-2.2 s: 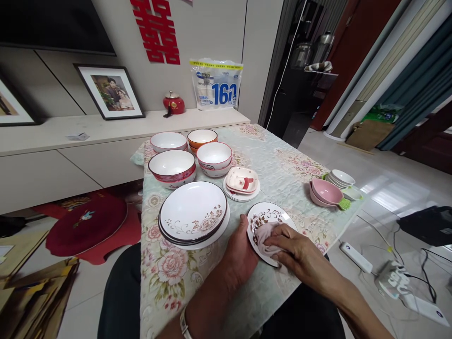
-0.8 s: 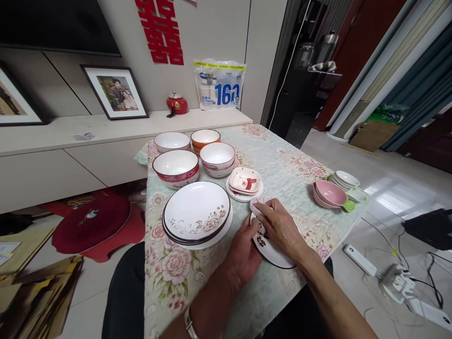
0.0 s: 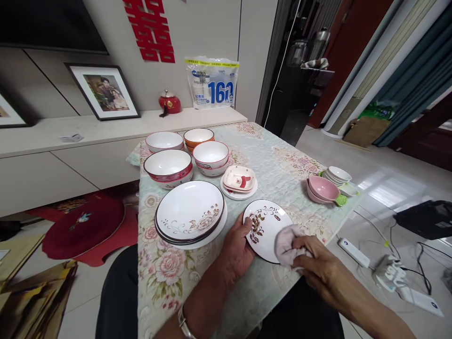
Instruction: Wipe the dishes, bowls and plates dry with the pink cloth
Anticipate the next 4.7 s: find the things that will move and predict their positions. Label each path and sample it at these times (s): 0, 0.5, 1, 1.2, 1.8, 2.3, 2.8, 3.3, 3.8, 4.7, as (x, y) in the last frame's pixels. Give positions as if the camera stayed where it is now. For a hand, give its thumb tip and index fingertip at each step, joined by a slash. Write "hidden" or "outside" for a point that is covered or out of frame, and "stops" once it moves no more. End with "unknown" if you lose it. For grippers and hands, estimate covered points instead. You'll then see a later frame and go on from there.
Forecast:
small white plate with brown flowers: (268, 231) (271, 233) (270, 233) (270, 233) (270, 233) (271, 229) (289, 220) (269, 230) (270, 236) (269, 237)
pink cloth: (289, 246) (290, 211) (257, 215) (279, 219) (268, 212) (274, 227) (320, 259) (307, 223) (260, 205) (293, 211)
left hand: (252, 216)/(254, 207) (254, 217)/(255, 207) (250, 213)/(260, 210) (249, 214)/(257, 209) (249, 214)/(258, 209) (247, 212)/(264, 211) (267, 222)/(267, 209) (265, 223)/(264, 214) (272, 237)/(266, 211) (270, 242)/(266, 212)
right hand: (305, 265)/(293, 274) (297, 224)/(288, 217) (269, 225)/(255, 220) (289, 236)/(279, 231) (273, 221)/(266, 218) (278, 250)/(263, 236) (307, 226)/(305, 215) (307, 208)/(301, 202) (262, 210)/(256, 208) (307, 191)/(304, 184)

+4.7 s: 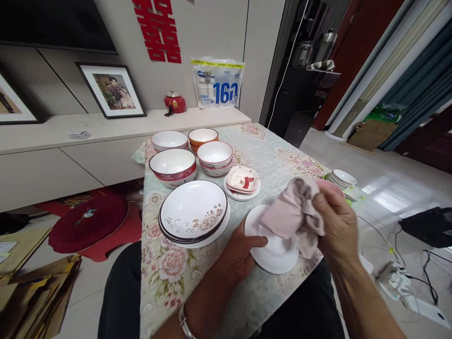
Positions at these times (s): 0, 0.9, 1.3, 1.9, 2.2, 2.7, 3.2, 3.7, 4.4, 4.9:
pink cloth: (297, 214) (257, 218) (246, 223) (276, 221) (264, 240) (276, 226) (256, 210) (288, 235) (249, 229) (283, 260)
left hand: (273, 244)/(269, 214) (268, 248)/(267, 218) (246, 211)/(259, 214) (249, 214)/(269, 209) (248, 215)/(271, 216) (246, 215)/(267, 213) (246, 215)/(261, 212) (245, 215)/(261, 213) (243, 215)/(259, 218) (253, 218)/(263, 214)
right hand: (311, 194)/(308, 187) (262, 218)/(252, 217) (250, 229)/(242, 224) (279, 229)/(273, 226) (268, 244)/(262, 242) (276, 231)/(271, 231) (259, 211)/(253, 210) (290, 240)/(286, 228) (249, 242)/(239, 234) (290, 271)/(279, 266)

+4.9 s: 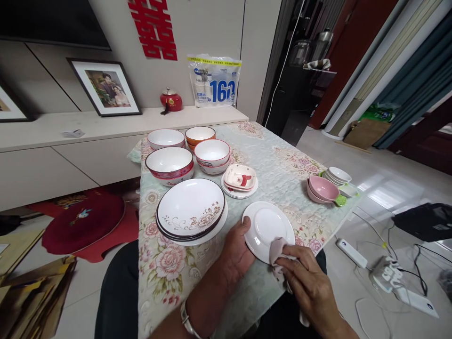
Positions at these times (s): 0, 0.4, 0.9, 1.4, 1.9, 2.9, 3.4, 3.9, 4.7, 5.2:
pink cloth: (280, 255) (282, 222) (257, 233) (276, 230) (265, 214) (267, 216) (276, 215) (287, 237) (247, 233) (251, 212)
left hand: (251, 215)/(261, 211) (252, 216)/(260, 210) (250, 216)/(262, 215) (251, 216)/(260, 210) (251, 216)/(260, 210) (252, 217)/(260, 210) (251, 218)/(258, 212) (252, 218)/(258, 210) (241, 211)/(257, 217) (246, 212)/(259, 207)
right hand: (287, 266)/(276, 260) (283, 224)/(278, 223) (260, 233)/(251, 233) (279, 233)/(274, 231) (269, 216)/(265, 215) (271, 220)/(263, 212) (279, 214)/(272, 209) (291, 240)/(285, 229) (253, 246)/(239, 241) (256, 214)/(248, 208)

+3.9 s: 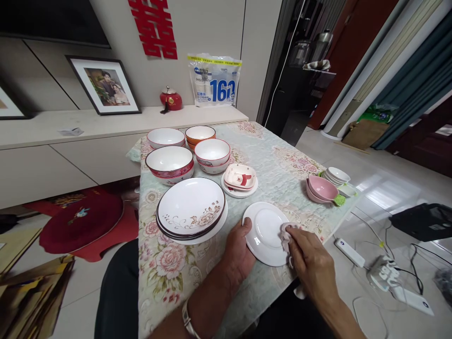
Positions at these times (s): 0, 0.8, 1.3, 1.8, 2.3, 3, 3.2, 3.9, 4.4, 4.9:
small white plate with brown flowers: (268, 234) (269, 233) (268, 234) (269, 234) (269, 234) (269, 233) (269, 232) (270, 231) (296, 217) (273, 231)
pink cloth: (287, 236) (247, 232) (251, 212) (286, 233) (266, 208) (275, 255) (286, 238) (266, 237) (327, 247) (303, 214)
left hand: (252, 217)/(258, 209) (241, 210)/(257, 216) (246, 212)/(259, 207) (244, 214)/(259, 211) (246, 213)/(259, 210) (245, 213)/(265, 212) (246, 213)/(261, 211) (246, 212)/(264, 210) (264, 215)/(263, 210) (262, 220)/(260, 212)
right hand: (290, 239)/(285, 228) (253, 245)/(240, 240) (256, 213)/(248, 207) (288, 235)/(284, 223) (270, 208)/(264, 204) (285, 269)/(272, 262) (293, 246)/(284, 240) (273, 252)/(262, 236) (311, 214)/(316, 204) (293, 214)/(296, 204)

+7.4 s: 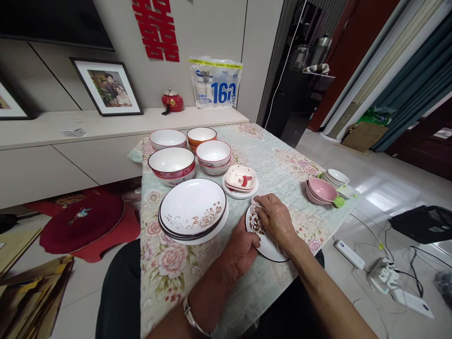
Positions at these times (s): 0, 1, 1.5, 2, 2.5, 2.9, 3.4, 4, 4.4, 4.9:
pink cloth: (257, 202) (270, 224) (280, 244) (276, 207) (267, 236) (284, 215) (257, 212) (289, 236) (279, 206) (286, 214)
left hand: (261, 246)/(263, 208) (249, 211)/(267, 208) (251, 213)/(264, 208) (252, 214)/(258, 207) (260, 219)/(260, 207) (259, 219)/(255, 204) (259, 219)/(256, 204) (258, 218)/(256, 205) (259, 218)/(257, 204) (257, 219)/(252, 205)
right hand: (261, 207)/(254, 200) (269, 231)/(264, 228) (285, 249)/(275, 255) (282, 210)/(274, 207) (271, 243)/(262, 245) (288, 219)/(278, 217) (261, 216)/(252, 212) (290, 238)/(286, 236) (280, 206)/(276, 205) (284, 210)/(282, 207)

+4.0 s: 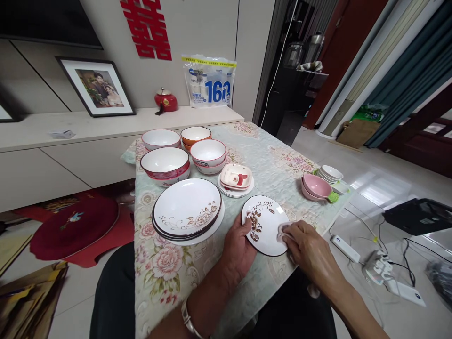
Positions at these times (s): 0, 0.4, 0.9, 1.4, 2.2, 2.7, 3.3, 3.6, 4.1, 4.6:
small white plate with brown flowers: (267, 225) (267, 225) (265, 226) (262, 221) (265, 227) (265, 224) (263, 220) (268, 216) (264, 211) (280, 163)
pink cloth: (284, 233) (274, 204) (281, 211) (282, 218) (245, 210) (247, 235) (297, 220) (298, 260) (287, 254) (285, 244)
left hand: (253, 217)/(252, 203) (254, 216)/(252, 202) (252, 218)/(247, 204) (252, 216)/(244, 202) (260, 237)/(255, 205) (247, 209)/(259, 209) (248, 217)/(244, 199) (248, 215)/(246, 196) (246, 209)/(247, 196) (260, 218)/(263, 207)
right hand: (286, 235)/(282, 234) (275, 203)/(272, 203) (279, 207)/(277, 205) (281, 221)/(279, 218) (249, 207)/(238, 205) (251, 248)/(241, 247) (299, 222)/(293, 218) (302, 202)/(278, 205) (280, 218)/(279, 227) (286, 166)/(283, 167)

